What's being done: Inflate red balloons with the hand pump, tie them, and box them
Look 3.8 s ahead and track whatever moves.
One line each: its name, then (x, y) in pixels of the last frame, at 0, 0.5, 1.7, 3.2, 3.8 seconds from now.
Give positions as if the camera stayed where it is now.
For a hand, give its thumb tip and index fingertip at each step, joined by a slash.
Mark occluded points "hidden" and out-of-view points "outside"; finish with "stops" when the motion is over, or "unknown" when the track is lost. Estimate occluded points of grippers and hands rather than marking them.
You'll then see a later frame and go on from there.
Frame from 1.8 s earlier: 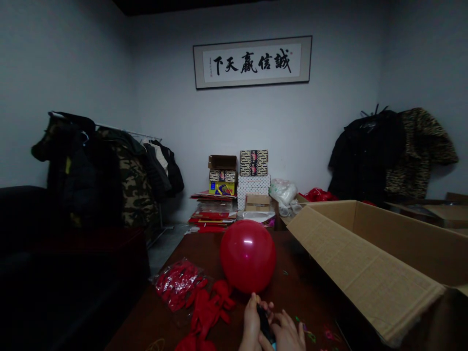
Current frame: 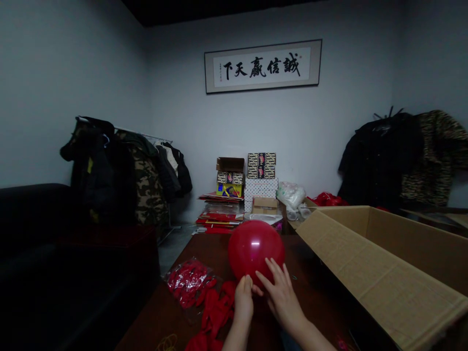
inflated red balloon: (257, 253) (282, 253) (261, 252) (269, 271) (263, 276)
left hand: (250, 272)/(255, 286) (255, 274)/(260, 279) (266, 265)/(270, 269) (271, 286)/(274, 290) (261, 288)/(263, 292)
right hand: (273, 289)/(257, 273) (258, 272)/(256, 268) (289, 275)/(276, 256) (302, 308)/(301, 310) (268, 288)/(265, 287)

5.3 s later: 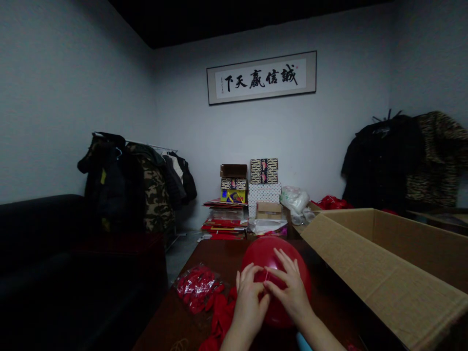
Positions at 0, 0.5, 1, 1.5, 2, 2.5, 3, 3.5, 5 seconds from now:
inflated red balloon: (276, 280) (275, 282) (274, 282) (276, 283) (267, 290) (254, 287) (256, 287) (255, 286) (262, 288)
thin rubber band: (267, 277) (260, 286) hidden hidden hidden (252, 286) (253, 281) (258, 282) hidden
left hand: (264, 295)/(271, 298) (261, 292)/(266, 295) (258, 290)/(261, 293) (258, 292)/(265, 289) (253, 287)/(265, 283) (250, 294)/(252, 293) (248, 284)/(247, 287) (246, 278)/(255, 286) (252, 295)/(258, 287)
right hand: (267, 282)/(265, 272) (262, 294)/(258, 288) (263, 292)/(258, 290) (263, 289)/(258, 290) (256, 286)/(253, 284) (259, 288)/(256, 286) (264, 284)/(260, 282) (262, 286)/(256, 283) (258, 293)/(254, 292)

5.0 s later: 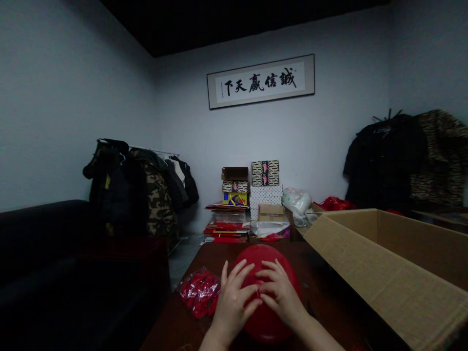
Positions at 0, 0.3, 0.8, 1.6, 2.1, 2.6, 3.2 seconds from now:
thin rubber band: hidden hidden hidden hidden hidden (266, 281) (268, 293)
left hand: (256, 299)/(261, 290) (257, 298)/(263, 288) (256, 292)/(263, 287) (255, 288)/(264, 285) (259, 289)/(264, 291) (257, 294)/(265, 293) (261, 291)/(268, 291)
right hand: (261, 296)/(257, 296) (263, 294)/(259, 294) (261, 294)/(258, 291) (263, 288)/(260, 288) (268, 301)/(269, 304) (274, 281)/(273, 280) (280, 301)/(277, 300)

